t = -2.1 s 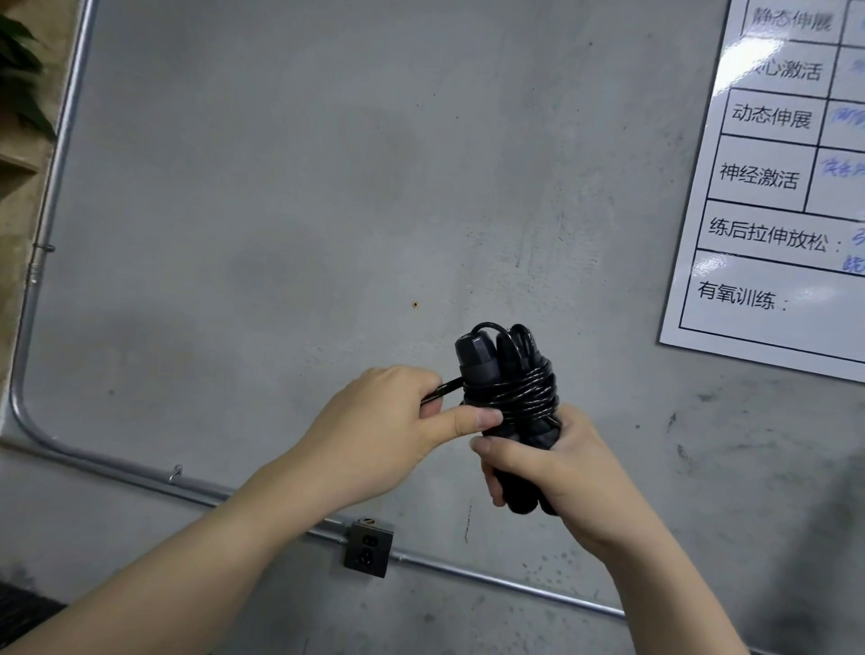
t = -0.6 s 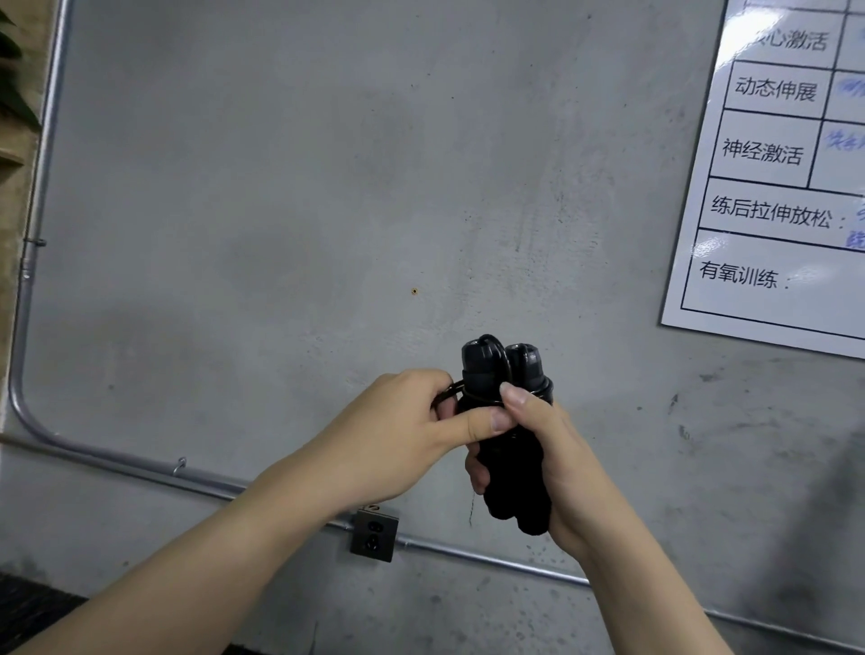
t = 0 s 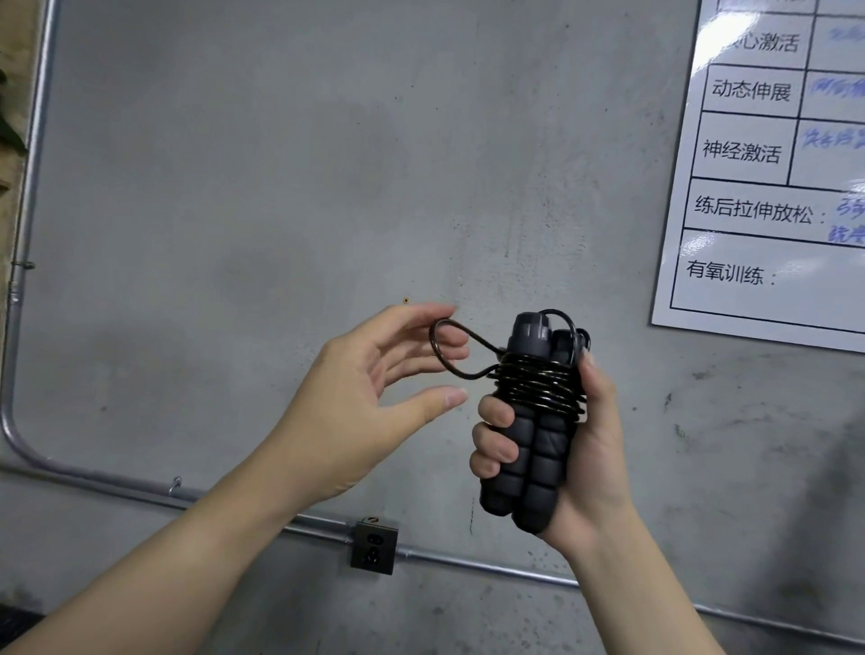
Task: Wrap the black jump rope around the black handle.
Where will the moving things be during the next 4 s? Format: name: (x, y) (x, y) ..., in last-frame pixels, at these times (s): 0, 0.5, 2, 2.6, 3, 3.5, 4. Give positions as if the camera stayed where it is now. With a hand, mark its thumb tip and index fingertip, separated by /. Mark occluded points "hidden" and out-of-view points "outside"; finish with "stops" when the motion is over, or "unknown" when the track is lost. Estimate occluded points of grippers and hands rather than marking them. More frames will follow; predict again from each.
black jump rope with foam handles: (534, 416) (506, 436) (471, 440) (470, 462) (469, 458) (471, 476) (489, 455)
left hand: (458, 390)/(454, 323) (482, 404)/(506, 325) (450, 360)/(462, 347) (444, 380)/(463, 377) (453, 385)/(447, 375) (447, 422)/(440, 390) (458, 386)/(443, 384)
right hand: (571, 351)/(509, 386) (538, 361)/(470, 400) (463, 396)/(418, 422) (442, 421)/(425, 443) (453, 418)/(422, 454) (450, 440)/(425, 476) (472, 405)/(444, 445)

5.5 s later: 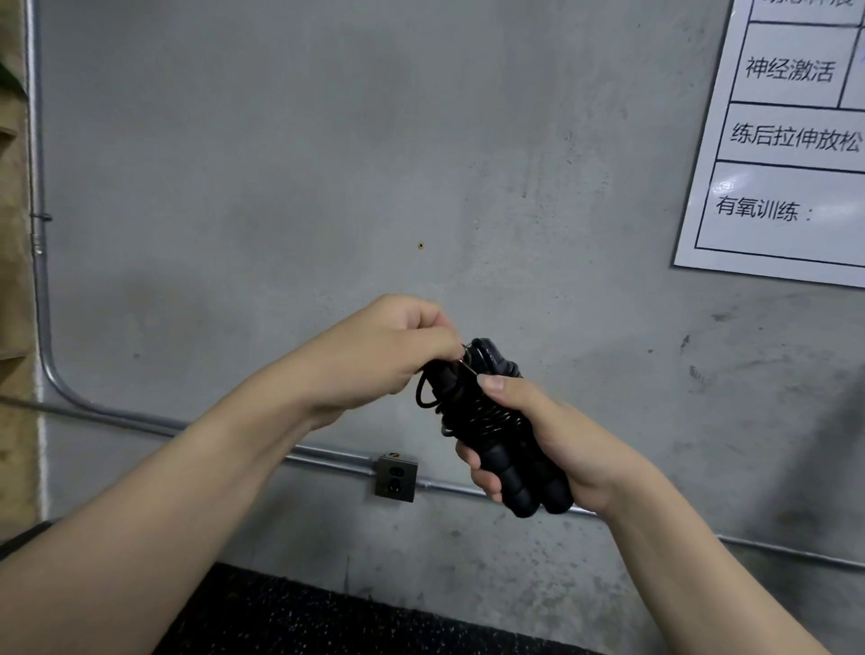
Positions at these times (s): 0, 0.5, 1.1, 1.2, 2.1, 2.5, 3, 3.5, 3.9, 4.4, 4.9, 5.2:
black jump rope with foam handles: (493, 424) (489, 467) (527, 510) (530, 518) outside outside outside outside outside stops
left hand: (459, 348)/(452, 362) (442, 386)/(432, 390) (495, 435)/(483, 452) (495, 435)/(491, 452) (546, 607)/(534, 622) outside outside outside outside outside outside outside
right hand: (475, 388)/(452, 422) (468, 428)/(446, 484) (509, 465)/(479, 520) (510, 471)/(480, 524) (543, 648)/outside outside outside unknown

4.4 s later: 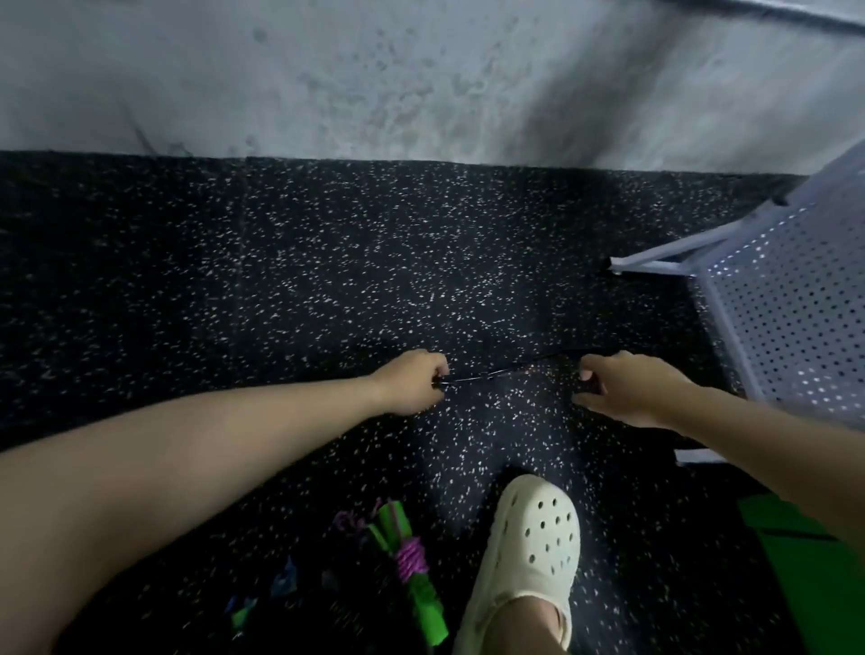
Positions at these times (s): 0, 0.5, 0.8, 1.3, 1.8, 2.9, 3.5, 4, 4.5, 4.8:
black jump rope with foam handles: (568, 358) (523, 363) (496, 354) (447, 364) (235, 329) (275, 350) (387, 390) (317, 379) (320, 319) (324, 319)
left hand: (444, 393)/(445, 372) (473, 372)/(456, 373) (401, 305)/(381, 306) (234, 339)/(247, 290) outside outside outside outside outside outside
right hand: (571, 395)/(583, 377) (537, 402)/(540, 347) (504, 364)/(518, 389) (340, 290)/(394, 322) (6, 253)/(125, 312) (113, 379)/(105, 310) (19, 263)/(104, 414) outside/(55, 464) (127, 504)/(60, 480) (117, 484)/(47, 484)

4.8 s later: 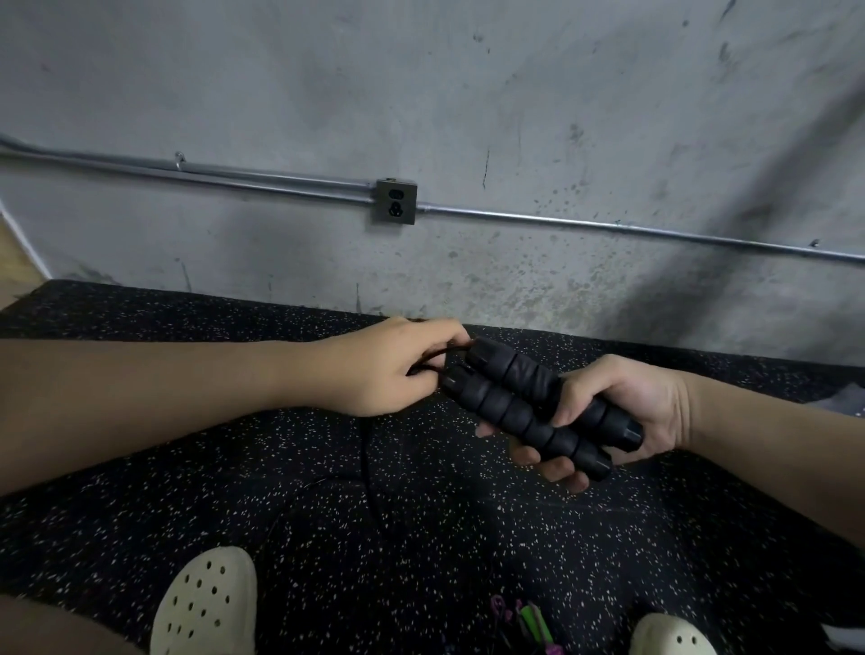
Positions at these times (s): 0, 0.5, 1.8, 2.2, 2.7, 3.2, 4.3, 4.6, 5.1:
black jump rope with foam handles: (541, 409) (537, 412) (494, 278) (529, 255) (573, 304) (482, 400) (558, 222) (536, 240) (524, 239)
left hand: (440, 375)/(466, 369) (431, 371)/(423, 374) (449, 287)/(466, 316) (469, 328)/(454, 359) (472, 335)/(423, 353) (509, 296)/(452, 320) (509, 256)/(480, 294) (567, 268)/(498, 303) (549, 245)/(526, 299)
right hand: (553, 426)/(482, 441) (538, 440)/(475, 446) (458, 323)/(413, 288) (491, 297)/(481, 281) (564, 354)/(568, 349) (501, 448)/(513, 435) (518, 283)/(521, 266) (512, 286)/(515, 277) (495, 315)/(492, 300)

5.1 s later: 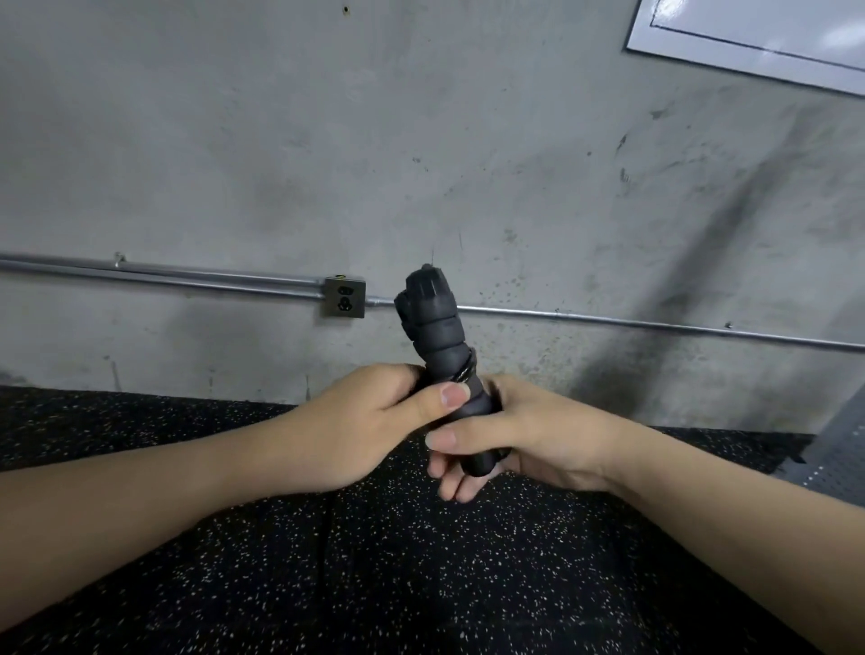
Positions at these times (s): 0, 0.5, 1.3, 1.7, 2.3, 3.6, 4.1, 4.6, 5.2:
black jump rope with foam handles: (450, 367) (467, 343) (467, 229) (507, 259) (535, 296) (816, 504) (619, 459) (617, 452) (557, 457)
left hand: (472, 378)/(458, 424) (485, 363)/(433, 412) (470, 226)/(414, 277) (497, 260)/(467, 283) (581, 290)/(517, 327) (787, 506)/(710, 459) (626, 482)/(577, 508) (534, 442)/(545, 476) (516, 477)/(498, 540)
right hand: (424, 450)/(421, 432) (448, 408)/(451, 393) (437, 272)/(440, 264) (489, 295)/(487, 284) (489, 352)/(504, 360) outside (584, 529)/(584, 555) (583, 524)/(609, 532) (513, 519)/(522, 540)

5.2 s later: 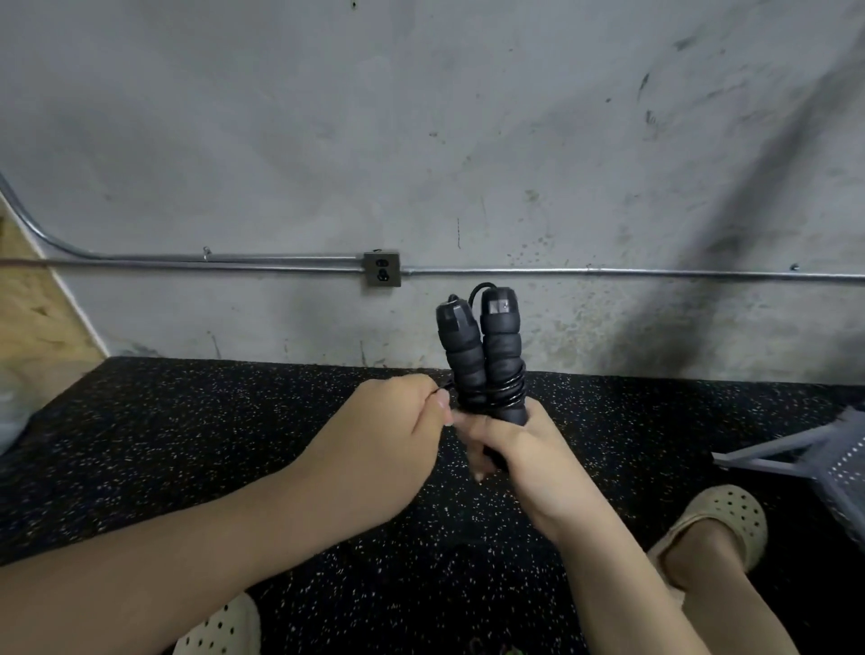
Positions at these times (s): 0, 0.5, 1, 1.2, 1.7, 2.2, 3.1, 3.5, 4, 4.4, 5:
black jump rope with foam handles: (487, 377) (437, 395) (427, 381) (420, 385) (405, 396) (463, 400) (453, 420) (453, 405) (452, 400) (429, 413) (444, 415)
left hand: (449, 389)/(435, 432) (469, 406)/(450, 428) (441, 408)/(416, 413) (428, 409)/(411, 413) (418, 384)/(410, 388) (453, 402)/(360, 419) (463, 433)/(455, 430) (462, 421)/(366, 424) (454, 415)/(401, 439) (425, 405)/(404, 436) (426, 420)/(335, 436)
right hand: (453, 421)/(463, 438) (395, 460)/(402, 443) (400, 439)/(410, 436) (390, 440)/(396, 447) (356, 443)/(347, 431) (422, 458)/(433, 471) (399, 485)/(385, 449) (407, 459)/(406, 460) (421, 453)/(418, 446) (395, 459)/(392, 453) (409, 471)/(412, 473)

